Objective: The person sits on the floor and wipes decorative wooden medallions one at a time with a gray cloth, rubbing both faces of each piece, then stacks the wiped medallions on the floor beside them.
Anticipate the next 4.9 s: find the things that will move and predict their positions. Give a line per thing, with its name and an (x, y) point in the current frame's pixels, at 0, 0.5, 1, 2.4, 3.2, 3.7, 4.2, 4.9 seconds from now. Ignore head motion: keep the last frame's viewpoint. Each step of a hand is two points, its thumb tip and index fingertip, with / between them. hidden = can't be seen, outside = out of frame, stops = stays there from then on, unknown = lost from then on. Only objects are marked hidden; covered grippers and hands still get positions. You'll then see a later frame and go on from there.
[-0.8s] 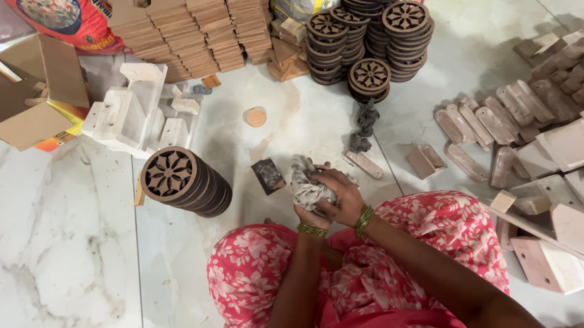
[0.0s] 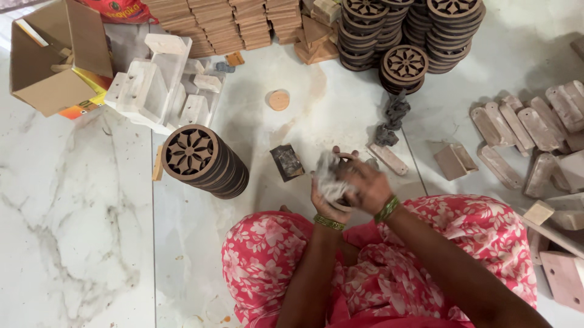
round carved wooden medallion: (341, 180) (339, 180) (342, 178) (269, 157) (277, 156) stops
gray wiping cloth: (331, 180) (328, 180) (330, 187) (328, 228) (359, 146) (382, 85) (400, 197) (417, 188)
left hand: (313, 168)/(337, 150) (313, 168)/(338, 152) (309, 170)/(334, 150) (230, 161)/(248, 127) (246, 156)/(262, 125) stops
right hand: (349, 178)/(341, 165) (345, 179)/(340, 168) (355, 190)/(344, 174) (339, 218)/(327, 215) unknown

